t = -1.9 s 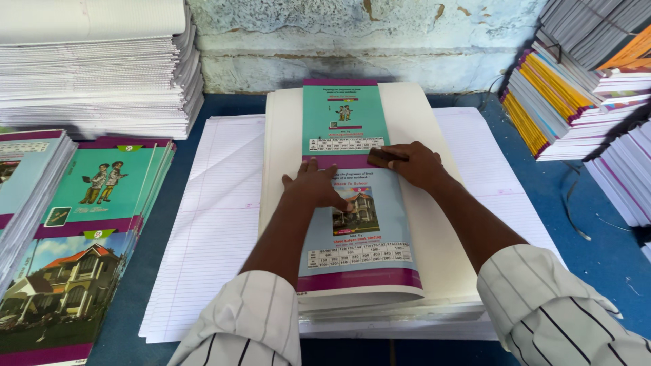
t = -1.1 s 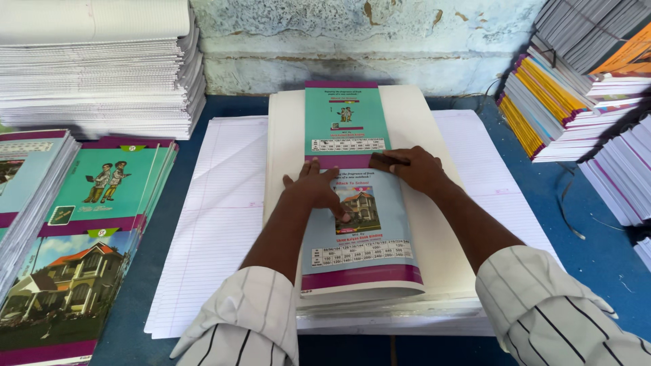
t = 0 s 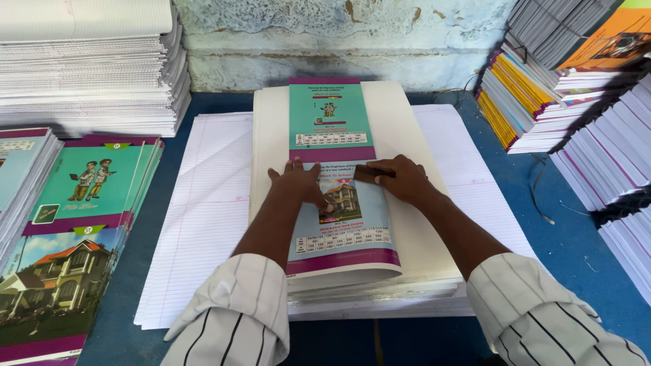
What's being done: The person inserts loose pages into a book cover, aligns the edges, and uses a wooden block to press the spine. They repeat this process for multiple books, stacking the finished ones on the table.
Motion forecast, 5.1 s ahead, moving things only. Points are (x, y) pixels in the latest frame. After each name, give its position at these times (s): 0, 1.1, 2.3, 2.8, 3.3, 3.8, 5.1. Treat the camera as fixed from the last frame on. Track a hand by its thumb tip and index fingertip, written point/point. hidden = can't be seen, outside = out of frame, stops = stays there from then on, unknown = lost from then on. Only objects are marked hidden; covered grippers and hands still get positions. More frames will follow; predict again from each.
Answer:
dark wooden block: (372, 174) (377, 204) (372, 189) (373, 188) (372, 187) (373, 197) (390, 263)
left hand: (329, 214)/(316, 164) (328, 216)/(316, 166) (327, 213)/(316, 180) (326, 215)/(322, 184) (340, 227)/(321, 180) stops
right hand: (378, 180)/(370, 165) (386, 210)/(373, 193) (379, 195)/(372, 177) (380, 196)/(371, 179) (379, 194)/(371, 177) (381, 203)/(371, 187) (399, 269)/(380, 251)

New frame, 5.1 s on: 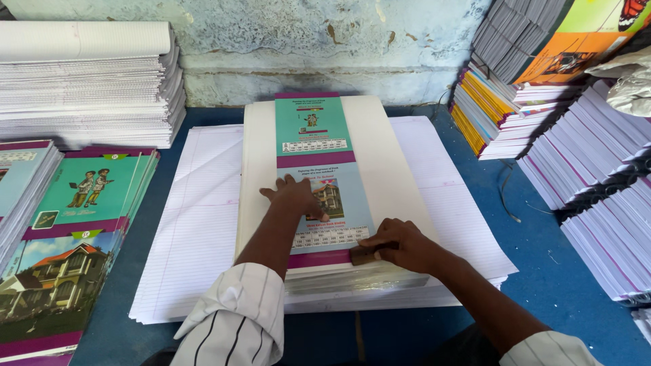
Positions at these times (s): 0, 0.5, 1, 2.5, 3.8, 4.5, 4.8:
teal and purple covered notebook: (320, 171) (320, 169) (320, 170) (320, 171) (290, 158) (246, 152) (212, 162)
dark wooden block: (368, 253) (368, 249) (413, 198) hidden hidden hidden hidden
left hand: (327, 225)/(307, 185) (326, 223)/(306, 184) (326, 223)/(305, 183) (382, 217)/(347, 184) (330, 190)/(327, 190) (234, 161)/(234, 132) (192, 162)/(197, 137)
right hand: (377, 258)/(360, 243) (377, 253)/(361, 240) (419, 204)/(414, 185) (408, 203)/(418, 190) stops

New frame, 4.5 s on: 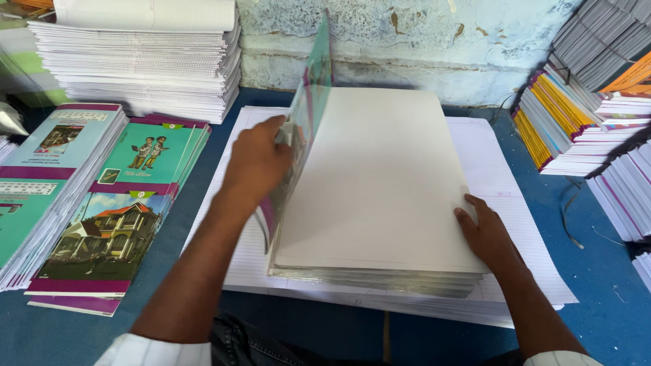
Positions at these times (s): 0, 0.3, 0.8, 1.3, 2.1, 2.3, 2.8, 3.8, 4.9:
teal and purple covered notebook: (300, 137) (264, 143) (238, 149) (200, 169) (158, 188) (150, 198) (149, 202) (155, 205) (155, 205)
left hand: (284, 145)/(287, 115) (243, 142)/(250, 118) (193, 164)/(194, 138) (151, 197)/(146, 170) (100, 222)/(91, 195) (102, 227)/(92, 203) (91, 232)/(82, 209) (276, 204)/(275, 193) (303, 213)/(280, 200)

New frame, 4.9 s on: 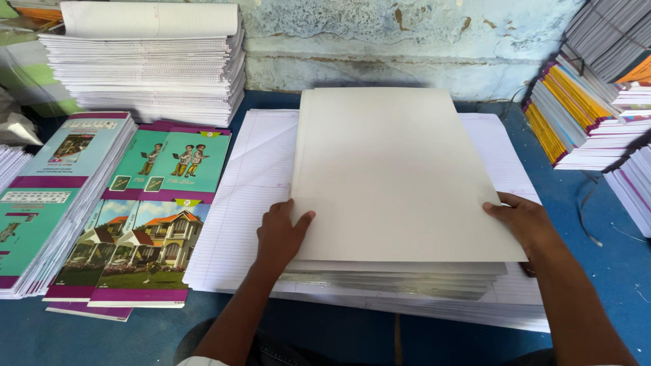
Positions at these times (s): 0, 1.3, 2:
large white cover sheet: (392, 169) (412, 176) (408, 177)
left hand: (312, 214)/(289, 202) (331, 211)/(314, 197) (324, 210)/(315, 197)
right hand: (483, 206)/(486, 197) (521, 198)/(522, 191) (513, 221)/(520, 209)

